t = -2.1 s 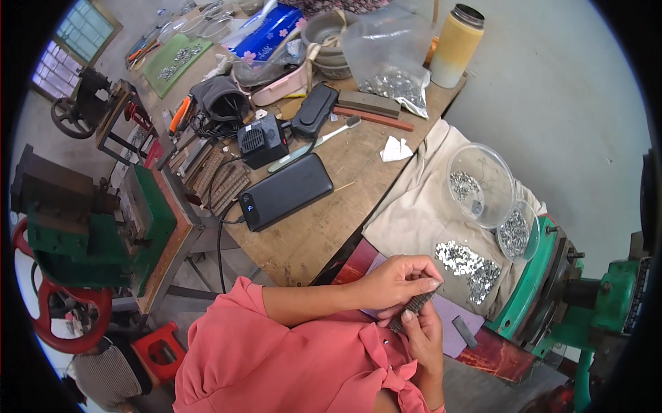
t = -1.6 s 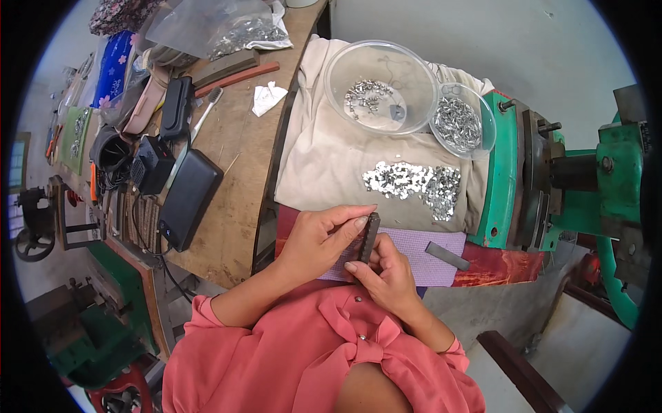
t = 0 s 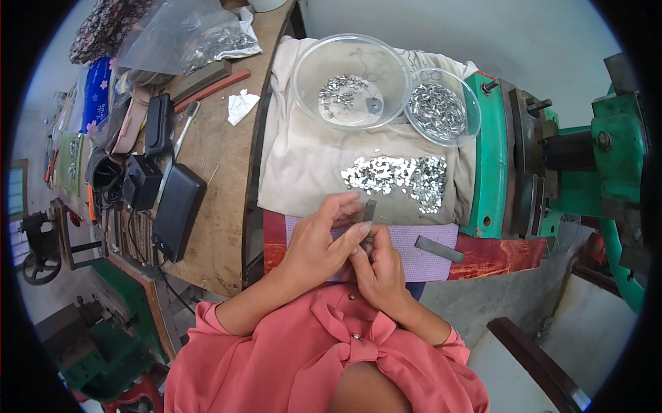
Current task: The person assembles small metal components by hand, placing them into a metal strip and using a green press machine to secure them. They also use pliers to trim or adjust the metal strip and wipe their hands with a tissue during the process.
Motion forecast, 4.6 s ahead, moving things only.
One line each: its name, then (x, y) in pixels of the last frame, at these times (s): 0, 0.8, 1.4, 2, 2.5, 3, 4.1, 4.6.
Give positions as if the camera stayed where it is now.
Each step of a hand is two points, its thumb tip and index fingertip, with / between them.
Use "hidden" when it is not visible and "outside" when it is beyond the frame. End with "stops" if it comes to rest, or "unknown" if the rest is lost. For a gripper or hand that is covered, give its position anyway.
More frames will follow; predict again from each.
ridged dark metal strip: (366, 222) (378, 223) (378, 229) (380, 226) (381, 228) (389, 229) (389, 232) (393, 234)
smooth gray metal bar: (440, 249) (432, 247) (443, 253) (432, 235) (406, 237) stops
left hand: (358, 223)/(360, 200) (372, 234)/(378, 213) (367, 244)/(369, 224) (372, 241)/(382, 219) (374, 243)/(378, 224) (371, 243)/(369, 234) stops
right hand: (345, 245)/(357, 230) (421, 255)/(435, 233) (438, 256)/(451, 248) (428, 243)/(436, 215) (408, 251)/(411, 222) (407, 246)/(412, 241) (405, 245)/(406, 247) (403, 245)/(407, 251)

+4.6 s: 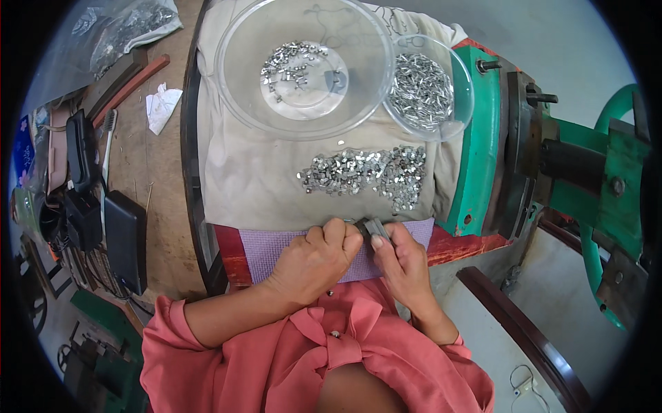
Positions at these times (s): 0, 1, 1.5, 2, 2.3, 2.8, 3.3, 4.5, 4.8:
ridged dark metal strip: (360, 226) (323, 249) (34, 278) (53, 217) (52, 215) (39, 288) (263, 353) (320, 292) (324, 289)
smooth gray metal bar: (379, 232) (415, 226) (423, 211) (421, 218) (421, 219) (413, 222) stops
orange-handled cutting pliers: (50, 250) (50, 250) (50, 250) (50, 218) (48, 217) hidden (302, 228) (379, 293) (376, 282)
left hand: (337, 240)/(336, 231) (317, 264)/(304, 240) (35, 269)/(37, 269) (57, 223)/(50, 226) (57, 222)/(48, 225) (40, 284)/(42, 294) (276, 327)/(253, 353) (320, 304)/(315, 285) (326, 303)/(317, 284)
right hand: (373, 239)/(377, 242) (410, 233)/(417, 224) (419, 220)/(433, 206) (419, 238)/(429, 234) (410, 231)/(423, 228) (416, 219)/(415, 222) (335, 327)/(288, 187) (372, 305)/(394, 259) (374, 297)/(396, 254)

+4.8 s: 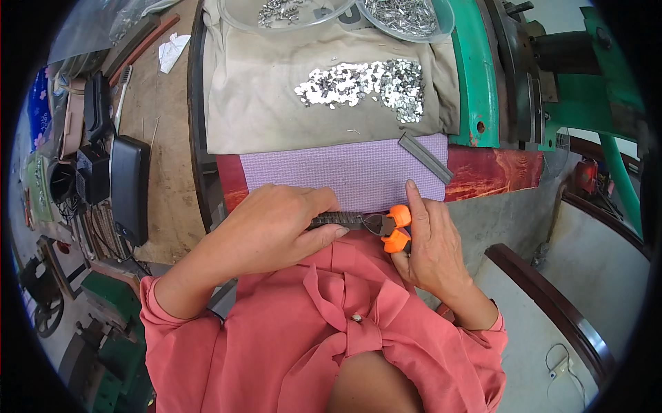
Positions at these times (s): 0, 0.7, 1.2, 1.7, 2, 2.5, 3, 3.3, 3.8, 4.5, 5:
ridged dark metal strip: (333, 220) (329, 223) (329, 219) (330, 210) (330, 196) (333, 191) (336, 190) (324, 192) (325, 189) (333, 191) (318, 185)
orange-handled cutting pliers: (396, 229) (392, 229) (391, 226) (401, 217) (402, 201) (390, 198) (387, 196) (391, 190) (387, 193) (385, 196) (396, 182)
left hand: (336, 234)/(325, 216) (334, 236)/(317, 218) (329, 235)/(316, 214) (328, 226)/(321, 202) (321, 213)/(318, 191) (322, 210)/(318, 189) (324, 206)/(320, 186) (321, 205)/(311, 189) (322, 203)/(312, 187) (323, 207)/(317, 188) (322, 189)/(314, 186)
right hand: (396, 243)/(412, 181) (392, 244)/(402, 184) (390, 238)/(398, 179) (397, 230)/(405, 172) (410, 217)/(411, 159) (406, 203)/(399, 158) (399, 195)/(393, 156) (402, 188)/(396, 149) (398, 190)/(390, 151) (396, 195)/(384, 154) (408, 179)/(397, 140)

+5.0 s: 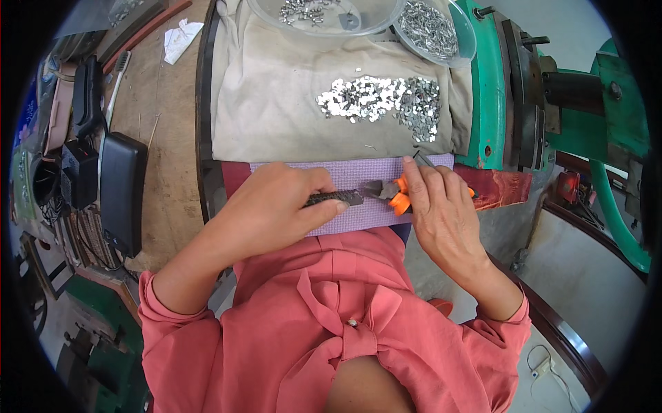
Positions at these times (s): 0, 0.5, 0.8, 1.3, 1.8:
ridged dark metal strip: (331, 198) (330, 178) (315, 156) (322, 166) (330, 168)
left hand: (337, 204)/(325, 198) (326, 159)/(344, 162) (318, 167)/(326, 137) (323, 184)/(316, 151) (320, 188)/(315, 165)
right hand: (415, 195)/(409, 157) (417, 199)/(410, 161) (415, 203)/(404, 164) (415, 207)/(403, 167) (416, 221)/(401, 169)

